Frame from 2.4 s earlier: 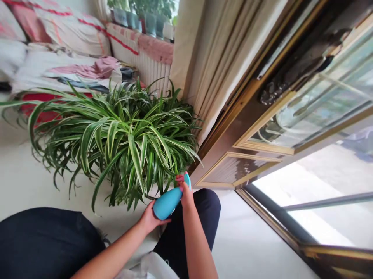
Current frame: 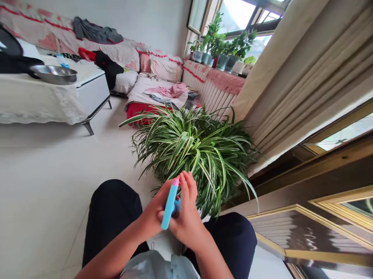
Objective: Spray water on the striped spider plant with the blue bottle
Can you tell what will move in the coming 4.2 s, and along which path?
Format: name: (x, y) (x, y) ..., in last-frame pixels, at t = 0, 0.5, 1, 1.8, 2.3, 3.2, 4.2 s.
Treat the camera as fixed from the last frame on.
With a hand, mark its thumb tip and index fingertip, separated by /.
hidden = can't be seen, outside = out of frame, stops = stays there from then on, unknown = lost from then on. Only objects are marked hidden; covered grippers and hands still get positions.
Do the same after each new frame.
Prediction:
blue spray bottle with pink nozzle: (173, 208) (160, 196) (159, 202) (157, 205) (156, 209) (151, 218) (158, 185)
left hand: (181, 204)/(181, 183) (165, 186)/(163, 164) (169, 187)/(164, 172) (164, 195)/(162, 168) (159, 192)/(158, 176) (152, 194)/(152, 192) (162, 179)/(161, 171)
right hand: (159, 219)/(182, 176) (176, 193)/(160, 194) (172, 198)/(158, 198) (174, 205)/(161, 203) (172, 207)/(160, 207) (165, 214)/(153, 218) (179, 188)/(165, 188)

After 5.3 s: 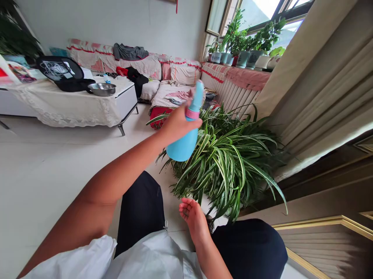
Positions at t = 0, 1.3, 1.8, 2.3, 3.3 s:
blue spray bottle with pink nozzle: (185, 135) hidden outside (246, 215) (241, 230)
left hand: (198, 120)/(195, 114) (266, 218)/(279, 209) (254, 207)/(274, 219) (227, 198)/(243, 210) (229, 213)/(244, 229)

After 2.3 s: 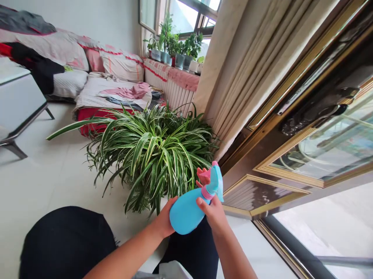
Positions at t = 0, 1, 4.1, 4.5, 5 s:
blue spray bottle with pink nozzle: (194, 206) (194, 220) (146, 237) (166, 238) (186, 236)
left hand: (179, 196)/(193, 201) (184, 208)/(198, 215) unknown
right hand: (197, 198)/(197, 179) (193, 203)/(197, 185) (148, 221)/(149, 206) (166, 219)/(165, 212) (194, 213)/(192, 213)

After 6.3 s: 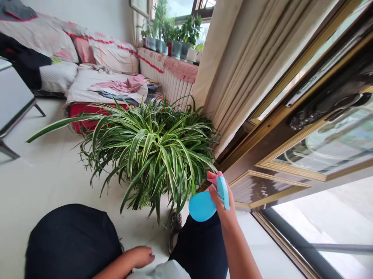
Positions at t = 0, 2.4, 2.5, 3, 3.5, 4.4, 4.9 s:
blue spray bottle with pink nozzle: (206, 203) (132, 217) (126, 217) (120, 218) (129, 216) (177, 228) (199, 231)
right hand: (211, 186)/(214, 172) (125, 249)/(140, 193) (144, 217)/(147, 190) (147, 205)/(119, 207) (151, 207)/(125, 209) (187, 213)/(166, 216) unknown

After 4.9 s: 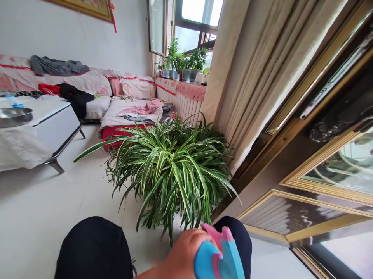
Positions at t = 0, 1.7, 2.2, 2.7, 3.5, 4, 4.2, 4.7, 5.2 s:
blue spray bottle with pink nozzle: (214, 262) (164, 263) (139, 259) (149, 247) (170, 247) (211, 242) (223, 242) (227, 246) (197, 248)

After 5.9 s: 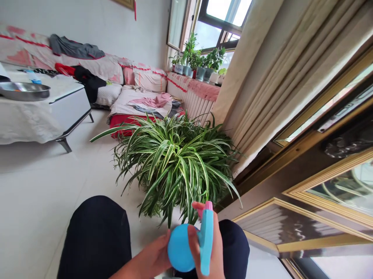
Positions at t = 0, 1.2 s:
blue spray bottle with pink nozzle: (189, 245) (151, 226)
left hand: (172, 229)/(190, 235) (146, 217)/(158, 220)
right hand: (191, 223)/(194, 206) (150, 205)/(157, 186)

